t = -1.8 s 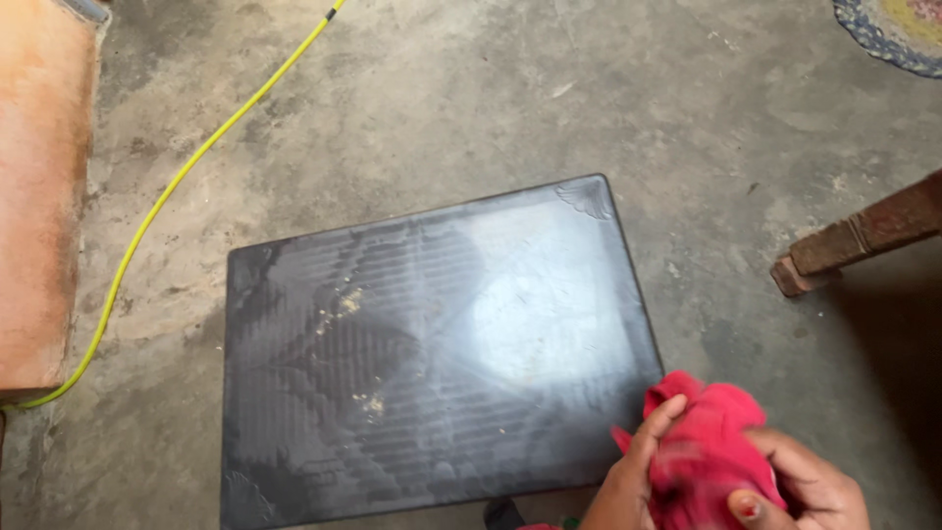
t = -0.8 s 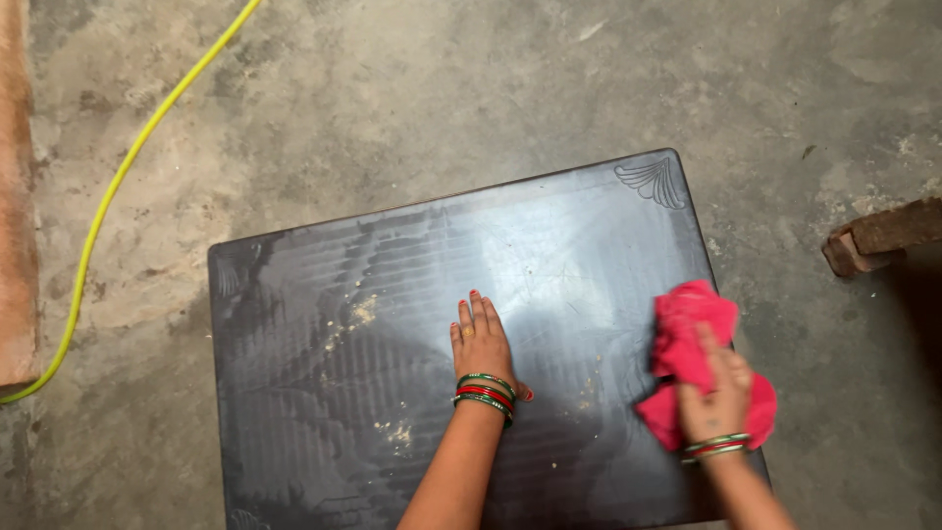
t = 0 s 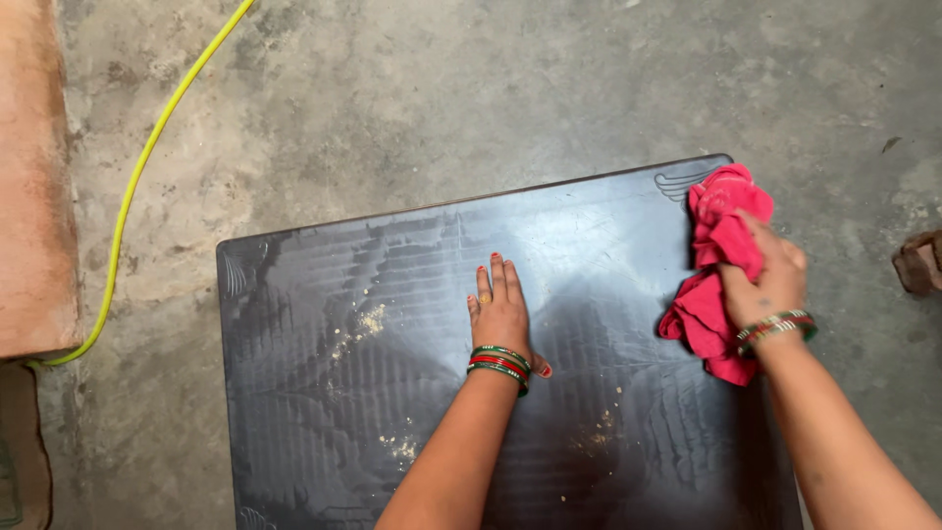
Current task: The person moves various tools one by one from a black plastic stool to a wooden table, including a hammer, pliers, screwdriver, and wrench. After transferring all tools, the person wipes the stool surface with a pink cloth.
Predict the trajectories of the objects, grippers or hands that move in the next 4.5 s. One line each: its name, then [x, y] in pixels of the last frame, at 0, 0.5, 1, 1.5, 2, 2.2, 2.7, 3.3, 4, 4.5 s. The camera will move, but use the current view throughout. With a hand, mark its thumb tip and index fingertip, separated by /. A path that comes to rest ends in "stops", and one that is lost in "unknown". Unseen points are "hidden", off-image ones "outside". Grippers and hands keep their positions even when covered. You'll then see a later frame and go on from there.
pink cloth: [721, 272] [712, 252] [726, 240] [707, 235] [711, 217] [649, 262] [628, 255] [631, 300] [666, 407] [614, 433]
left hand: [549, 380]/[502, 261] [552, 375]/[504, 260] [546, 366]/[503, 264] [528, 317]/[506, 252] [522, 298]/[501, 250] [523, 303]/[503, 249] [527, 314]/[503, 251] [518, 317]/[501, 251] [515, 435]/[444, 343] [471, 413]/[456, 345]
right hand: [720, 262]/[721, 218] [710, 237]/[719, 196] [728, 223]/[741, 183] [697, 236]/[706, 180] [720, 202]/[723, 161] [654, 260]/[634, 219] [623, 230]/[610, 190] [662, 310]/[637, 252] [698, 416]/[711, 366] [645, 448]/[654, 399]

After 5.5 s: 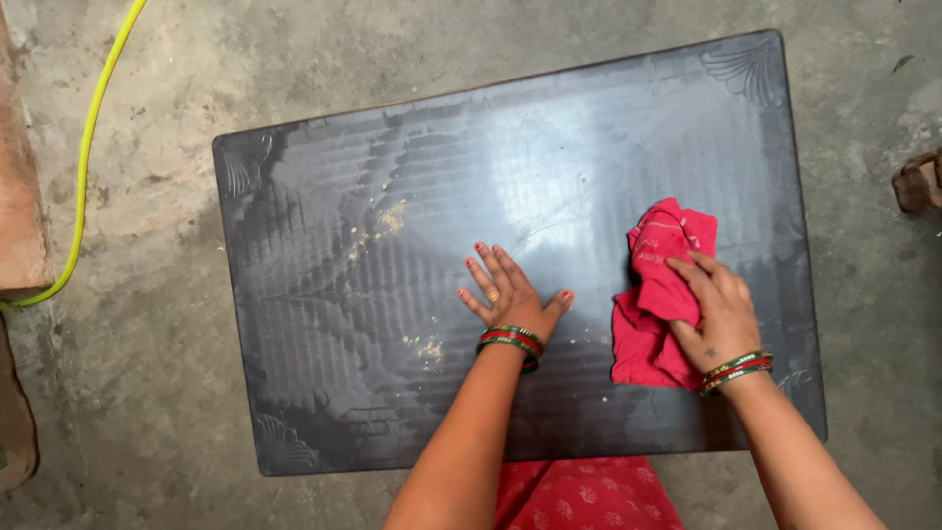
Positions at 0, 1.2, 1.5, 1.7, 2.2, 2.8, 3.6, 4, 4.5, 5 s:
pink cloth: [664, 294] [661, 201] [672, 183] [702, 172] [644, 181] [655, 201] [764, 276] [656, 313] [631, 309] [719, 331]
right hand: [676, 320]/[679, 261] [669, 223]/[665, 171] [690, 196]/[685, 149] [714, 176]/[715, 135] [654, 188]/[652, 150] [671, 211]/[670, 170] [773, 298]/[785, 236] [681, 337]/[670, 285] [619, 344]/[636, 289] [708, 361]/[731, 311]

